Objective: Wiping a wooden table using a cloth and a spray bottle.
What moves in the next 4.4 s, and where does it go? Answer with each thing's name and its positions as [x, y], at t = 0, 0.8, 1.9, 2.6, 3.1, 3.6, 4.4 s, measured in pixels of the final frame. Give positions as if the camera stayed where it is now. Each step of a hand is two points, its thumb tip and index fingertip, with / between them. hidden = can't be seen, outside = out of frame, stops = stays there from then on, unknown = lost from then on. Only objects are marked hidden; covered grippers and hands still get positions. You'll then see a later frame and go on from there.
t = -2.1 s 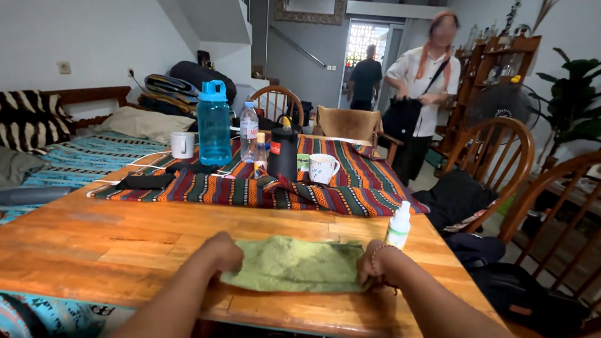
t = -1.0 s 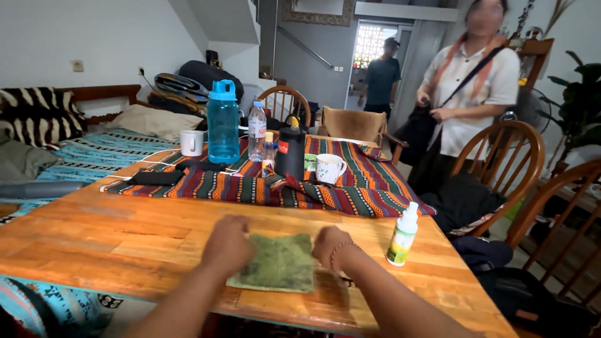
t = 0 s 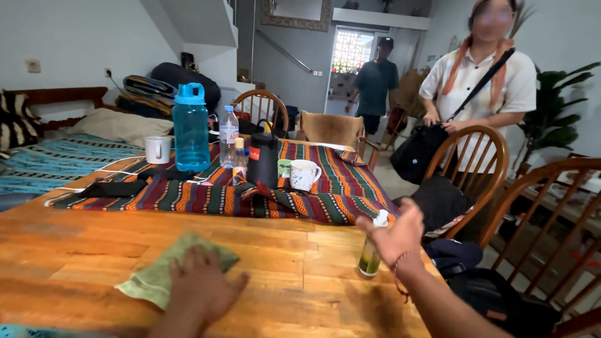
green cloth: [176, 271] [183, 258] [144, 267] [282, 260] [197, 249] [308, 260] [345, 286]
small white spray bottle with green label: [373, 245] [402, 242] [410, 247] [412, 244] [414, 240] [414, 240] [399, 246]
left hand: [242, 273]/[202, 245] [222, 260]/[215, 245] [198, 264]/[189, 245] [309, 272]/[302, 266] [234, 254]/[229, 256] [334, 275]/[331, 255] [385, 309]/[376, 282]
right hand: [365, 219]/[408, 203] [386, 244]/[408, 231] [391, 247]/[413, 237] [394, 246]/[418, 230] [395, 243]/[419, 233] [395, 243]/[418, 233] [381, 251]/[405, 237]

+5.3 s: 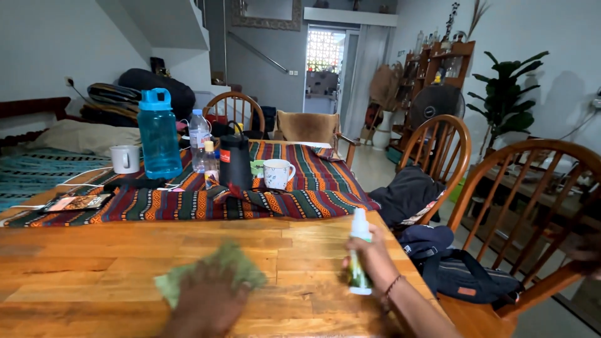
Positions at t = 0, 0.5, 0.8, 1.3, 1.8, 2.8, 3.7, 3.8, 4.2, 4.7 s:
green cloth: [210, 277] [216, 274] [142, 286] [124, 288] [127, 287] [189, 279] stops
small white spray bottle with green label: [360, 253] [337, 270] hidden hidden hidden [296, 260] [380, 276] [388, 273] [395, 251] [355, 235]
left hand: [243, 286]/[227, 263] [248, 284]/[232, 261] [190, 286]/[167, 265] [174, 282]/[150, 263] [175, 282]/[152, 263] [226, 281]/[207, 262] stops
right hand: [353, 244]/[359, 225] [325, 257]/[327, 228] [279, 237]/[285, 196] [296, 245]/[293, 209] [364, 259]/[373, 220] [294, 273]/[296, 230] [373, 291]/[375, 247] [379, 288]/[382, 245] [386, 262]/[392, 225] [348, 244]/[354, 207]

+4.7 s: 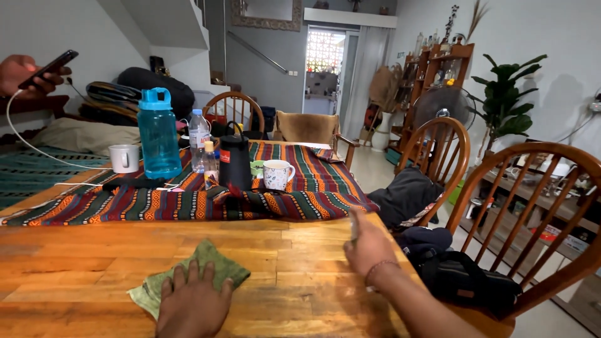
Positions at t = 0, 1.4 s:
green cloth: [190, 279] [340, 298]
small white spray bottle with green label: [355, 234] [409, 239]
left hand: [227, 282]/[206, 260] [365, 314]/[358, 292]
right hand: [348, 243]/[355, 205] [394, 239]/[418, 216]

